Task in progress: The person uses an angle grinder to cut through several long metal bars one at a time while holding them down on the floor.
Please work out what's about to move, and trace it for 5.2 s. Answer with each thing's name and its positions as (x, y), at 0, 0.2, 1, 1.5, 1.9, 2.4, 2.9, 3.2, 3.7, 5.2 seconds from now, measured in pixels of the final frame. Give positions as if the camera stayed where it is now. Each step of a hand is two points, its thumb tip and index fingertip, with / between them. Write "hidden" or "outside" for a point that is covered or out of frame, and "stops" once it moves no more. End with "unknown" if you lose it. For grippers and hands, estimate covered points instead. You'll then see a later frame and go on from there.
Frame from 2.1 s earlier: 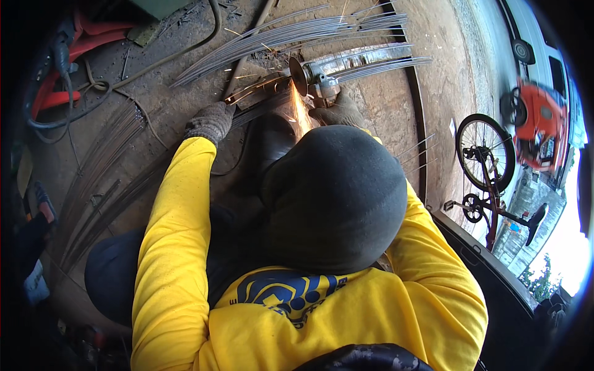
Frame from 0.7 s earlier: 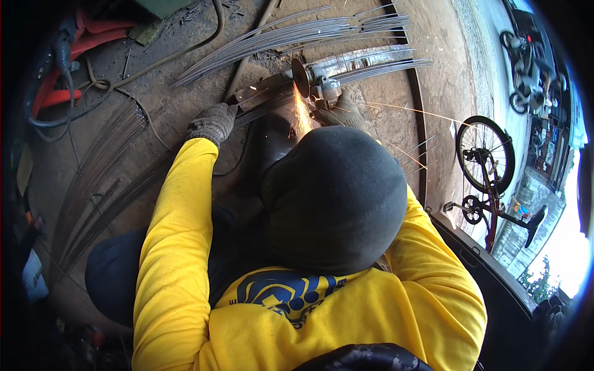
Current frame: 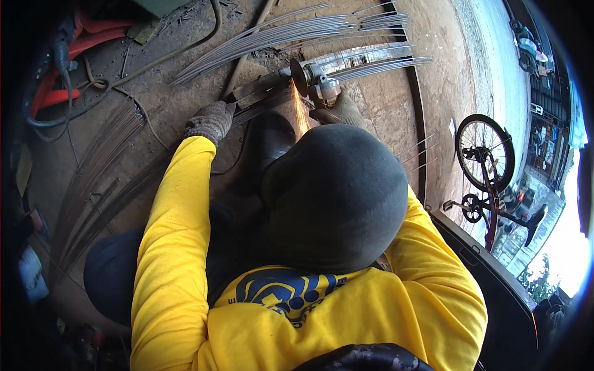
angle grinder: (316, 85) (316, 85) (316, 87) (319, 86) (317, 86) (317, 82) (341, 94) (345, 96) (344, 97) (338, 102)
thin metal rod: (238, 100) (238, 101) (238, 100) (240, 98) (238, 100) (237, 100) (243, 97) (214, 118) (230, 107) (210, 115)
left hand: (232, 102)/(221, 109) (233, 102)/(221, 109) (232, 102)/(220, 109) (235, 100)/(223, 107) (234, 102)/(221, 107) (233, 102)/(220, 107) (243, 100)/(230, 97) (210, 126)/(203, 120) (228, 108)/(221, 105) (205, 122)/(199, 121)
right hand: (312, 114)/(337, 92) (313, 112)/(337, 90) (313, 113)/(337, 92) (316, 112)/(338, 91) (314, 114)/(336, 92) (313, 110)/(334, 93) (326, 123)/(349, 111) (324, 123)/(348, 113) (325, 127)/(348, 119) (326, 129)/(348, 122)

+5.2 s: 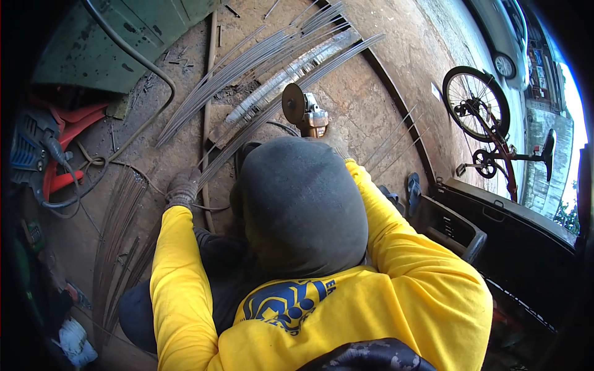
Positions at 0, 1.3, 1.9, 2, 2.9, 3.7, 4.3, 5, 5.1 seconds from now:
angle grinder: (305, 112) (303, 115) (303, 117) (300, 116) (300, 118) (284, 113) (279, 114) (276, 112) (273, 111)
thin metal rod: (200, 162) (208, 151) (208, 151) (207, 151) (206, 151) (211, 151) stops
left hand: (197, 169)/(193, 170) (204, 154)/(196, 162) (205, 154)/(195, 164) (204, 154)/(194, 164) (203, 154)/(194, 163) (208, 154)/(201, 159) stops
right hand: (302, 141)/(323, 126) (301, 143)/(321, 129) (300, 143)/(319, 131) (299, 143)/(318, 131) (299, 143)/(318, 131) (286, 135)/(305, 118) (285, 135)/(302, 114) (283, 138)/(299, 110) (279, 137)/(297, 108)

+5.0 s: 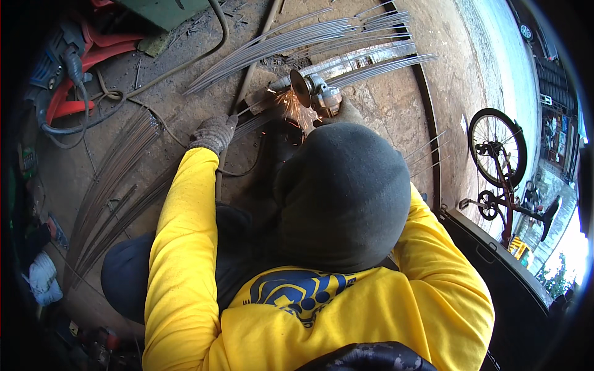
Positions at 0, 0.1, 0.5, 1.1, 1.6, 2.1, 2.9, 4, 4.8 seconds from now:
angle grinder: (317, 95) (316, 94) (323, 88) (331, 95) (327, 95) (322, 89) stops

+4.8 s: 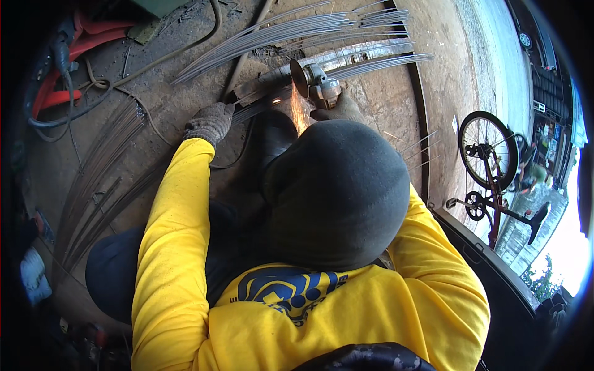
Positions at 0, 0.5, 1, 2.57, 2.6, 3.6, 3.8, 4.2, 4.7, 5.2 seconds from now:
angle grinder: (316, 85) (317, 85) (320, 89) (330, 85) (330, 86) (321, 88) stops

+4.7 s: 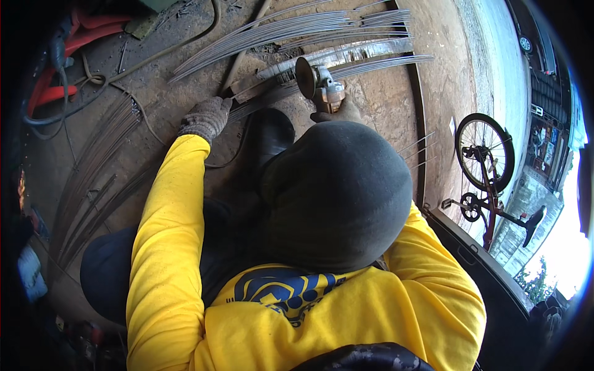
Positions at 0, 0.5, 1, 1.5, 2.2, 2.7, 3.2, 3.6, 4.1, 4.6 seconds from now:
angle grinder: (321, 87) (317, 86) (312, 75) (316, 80) (316, 81) (323, 72) (339, 81) (339, 83) (353, 87) (357, 90)
thin metal rod: (235, 96) (235, 97) (234, 99) (235, 97) (236, 97) (236, 97) (233, 97) (210, 113) (210, 115) (232, 102)
left hand: (229, 98)/(218, 105) (230, 98)/(219, 106) (229, 99)/(218, 106) (231, 98)/(219, 106) (230, 98)/(219, 106) (231, 98)/(219, 104) (232, 103)/(224, 101) (200, 121)/(197, 121) (201, 125)/(198, 119) (227, 105)/(224, 101)
right hand: (315, 118)/(341, 97) (313, 115)/(337, 93) (310, 105)/(335, 82) (311, 110)/(335, 89) (312, 111)/(335, 88) (314, 102)/(333, 89) (331, 109)/(338, 98) (335, 111)/(341, 102) (340, 116)/(347, 108) (344, 117)/(348, 108)

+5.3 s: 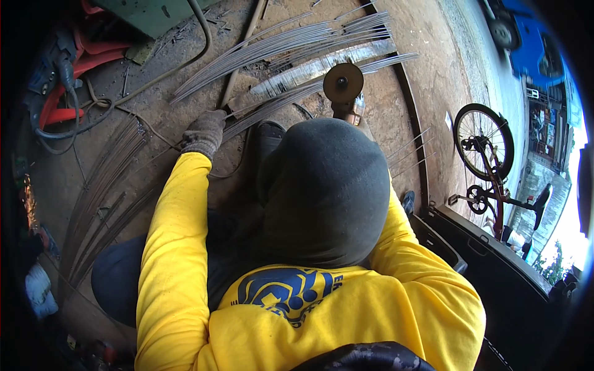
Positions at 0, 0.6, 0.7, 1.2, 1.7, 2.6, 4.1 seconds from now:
angle grinder: (345, 94) (341, 95) (336, 94) (336, 95) (336, 97) (334, 100) (331, 100)
thin metal rod: (229, 115) (228, 111) (223, 116) (204, 131) (225, 114) (231, 111) (226, 113)
left hand: (220, 118)/(218, 117) (220, 117)/(220, 110) (217, 122)/(215, 115) (194, 138)/(191, 134) (217, 119)/(216, 115) (229, 113)/(220, 113) (223, 114)/(213, 116)

